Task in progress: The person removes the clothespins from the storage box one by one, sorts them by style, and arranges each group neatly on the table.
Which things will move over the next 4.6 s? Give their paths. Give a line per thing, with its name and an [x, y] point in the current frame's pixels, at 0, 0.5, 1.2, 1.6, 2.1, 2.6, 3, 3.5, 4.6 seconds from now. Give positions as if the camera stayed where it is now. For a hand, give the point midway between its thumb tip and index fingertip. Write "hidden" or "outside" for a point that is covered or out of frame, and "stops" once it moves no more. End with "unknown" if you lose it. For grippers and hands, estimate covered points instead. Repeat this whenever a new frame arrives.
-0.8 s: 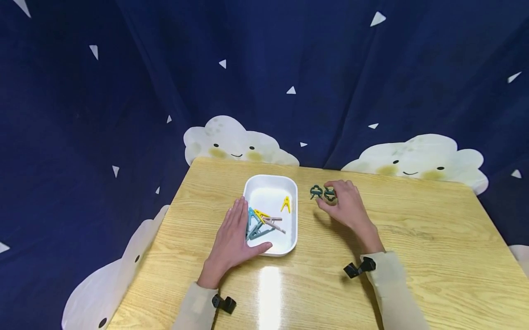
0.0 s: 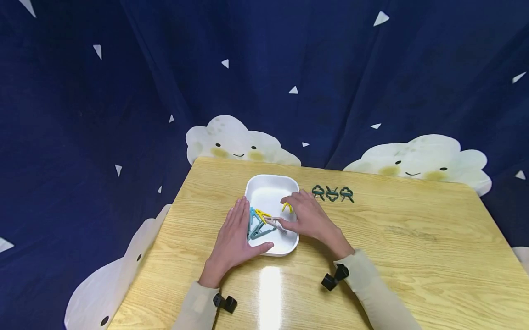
light blue clothespin: [255, 228] [255, 228] [255, 228] [255, 228] [255, 227] [262, 221] stops
dark teal clothespin: [263, 233] [263, 233] [263, 233] [260, 233] [260, 234] [260, 235] [260, 235] [256, 239] [256, 242]
turquoise clothespin: [254, 216] [254, 216] [254, 216] [254, 216] [254, 216] [259, 209] stops
yellow clothespin: [263, 215] [263, 215] [263, 215] [263, 215] [262, 210] [270, 204] stops
right hand: [283, 212] [271, 223] [270, 231] [266, 228] [266, 225] [267, 227] [264, 225] stops

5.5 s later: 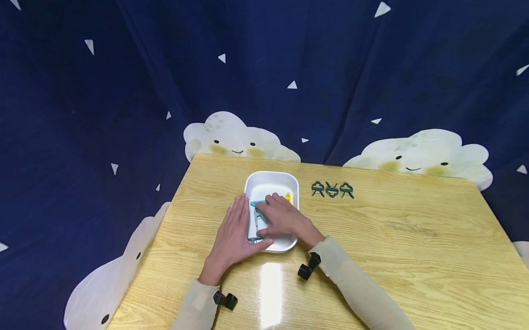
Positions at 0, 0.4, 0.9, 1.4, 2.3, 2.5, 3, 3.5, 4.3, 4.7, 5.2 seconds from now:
light blue clothespin: [260, 216] [259, 216] [260, 216] [261, 212] [289, 197] [297, 193] [313, 193] [320, 203] stops
right hand: [258, 221] [258, 222] [258, 220] [261, 218] [289, 200] [297, 197] [312, 196] [319, 203] [314, 200] [298, 206] [282, 211]

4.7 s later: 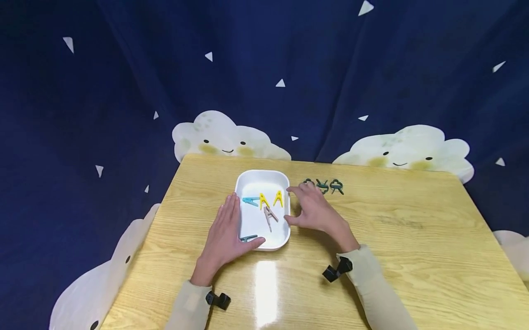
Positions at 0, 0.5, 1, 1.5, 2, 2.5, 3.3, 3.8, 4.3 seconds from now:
right hand: [289, 204] [273, 210] [273, 224] [271, 223] [272, 224] [270, 225] [268, 223] [267, 221] [266, 213]

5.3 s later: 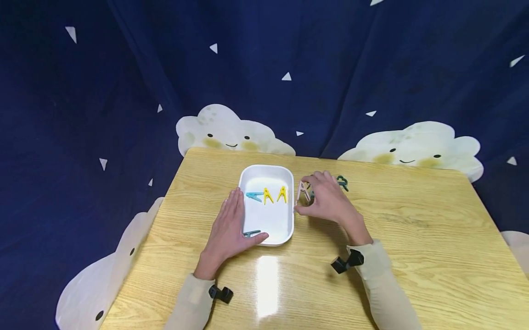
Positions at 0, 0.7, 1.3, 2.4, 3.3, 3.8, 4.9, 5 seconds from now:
pink clothespin: [303, 192] [325, 195] stops
dark teal clothespin: [251, 233] [251, 233] [251, 233] [251, 233] [251, 233] [251, 233] [256, 222] [256, 222]
right hand: [301, 195] [325, 199] [328, 202] [321, 195] [281, 214] [264, 230] [266, 225] [262, 225]

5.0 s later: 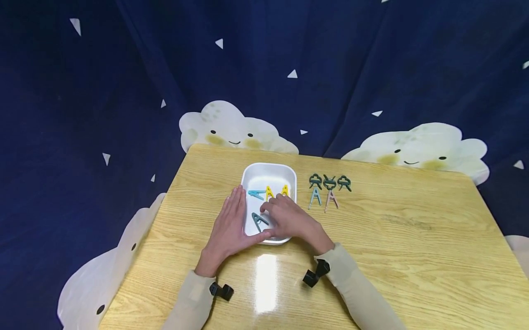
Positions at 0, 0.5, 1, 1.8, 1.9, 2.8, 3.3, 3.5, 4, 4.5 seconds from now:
dark teal clothespin: [259, 221] [259, 221] [259, 220] [263, 216] [264, 215] [284, 204] [305, 196] [314, 196] [332, 195] [346, 197]
right hand: [264, 224] [258, 225] [258, 224] [262, 223] [262, 222] [282, 209] [303, 202] [312, 200] [330, 199] [344, 199]

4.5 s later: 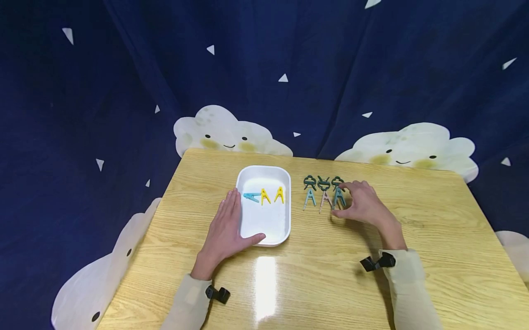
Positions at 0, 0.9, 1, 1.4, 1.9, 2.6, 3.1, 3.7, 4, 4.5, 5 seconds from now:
right hand: [338, 199] [340, 202] [341, 202] [339, 200] [322, 199] [293, 208] [267, 211] [264, 196] [266, 201] stops

